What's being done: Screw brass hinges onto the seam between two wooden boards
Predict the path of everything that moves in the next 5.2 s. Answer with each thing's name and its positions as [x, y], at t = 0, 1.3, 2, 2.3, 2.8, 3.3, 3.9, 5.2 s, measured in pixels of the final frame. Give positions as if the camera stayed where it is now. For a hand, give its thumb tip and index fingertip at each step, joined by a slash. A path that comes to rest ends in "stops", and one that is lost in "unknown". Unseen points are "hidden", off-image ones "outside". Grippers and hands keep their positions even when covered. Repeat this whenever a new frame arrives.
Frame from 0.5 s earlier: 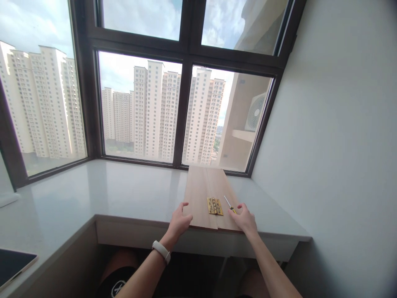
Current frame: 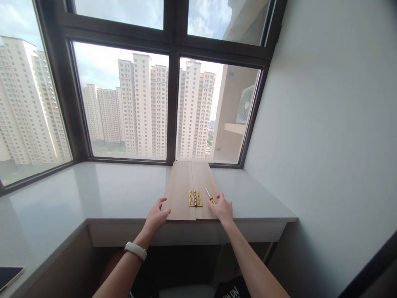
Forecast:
yellow and black screwdriver: [212, 199] [215, 191] [202, 186] [199, 184] [198, 183] [194, 183] stops
left hand: [171, 209]/[168, 200] [182, 206]/[179, 200] [182, 205]/[183, 202] [182, 205]/[183, 202] [182, 205]/[183, 202] [182, 205]/[183, 201] [182, 201]/[183, 199] [194, 175]/[200, 168]
right hand: [211, 201]/[217, 199] [217, 194]/[218, 195] [203, 184]/[202, 185] [200, 183]/[199, 183] [199, 182]/[199, 182] [191, 178]/[194, 175] [192, 179]/[192, 178] [208, 195]/[207, 193]

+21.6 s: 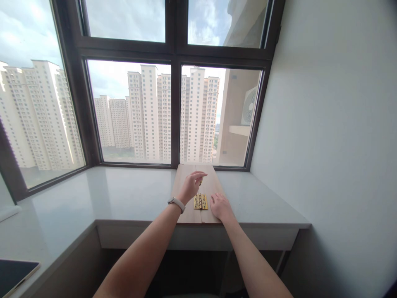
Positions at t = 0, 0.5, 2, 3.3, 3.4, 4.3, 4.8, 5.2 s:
left hand: [203, 177]/[208, 174] [201, 177]/[208, 174] [203, 179]/[206, 173] [204, 180]/[200, 180] [201, 180]/[198, 180] [197, 194]/[199, 195] [198, 193]/[196, 195] [191, 189]/[190, 191]
right hand: [211, 199]/[211, 196] [211, 199]/[211, 196] [211, 199]/[211, 195] [205, 176]/[206, 178] [199, 175]/[202, 176] [204, 180]/[197, 177] [208, 177]/[203, 175] [212, 179]/[208, 178]

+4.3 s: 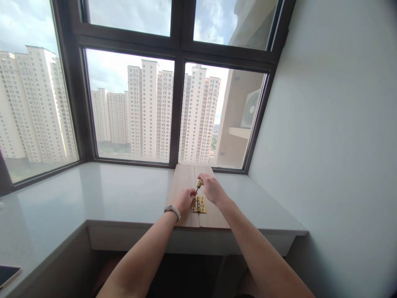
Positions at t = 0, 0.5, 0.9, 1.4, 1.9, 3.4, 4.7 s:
yellow and black screwdriver: [199, 185] [204, 183] [207, 186] [210, 189] [208, 188] [206, 189] [205, 185]
left hand: [195, 196]/[197, 197] [196, 195]/[195, 197] [189, 190]/[188, 193] [188, 192]/[187, 193] [191, 199]/[189, 201] [193, 204]/[193, 205] [193, 205]/[191, 208]
right hand: [205, 183]/[197, 180] [209, 179]/[204, 177] [213, 182]/[208, 180] [215, 184]/[211, 183] [213, 182]/[211, 181] [208, 181]/[210, 182] [207, 181]/[207, 182]

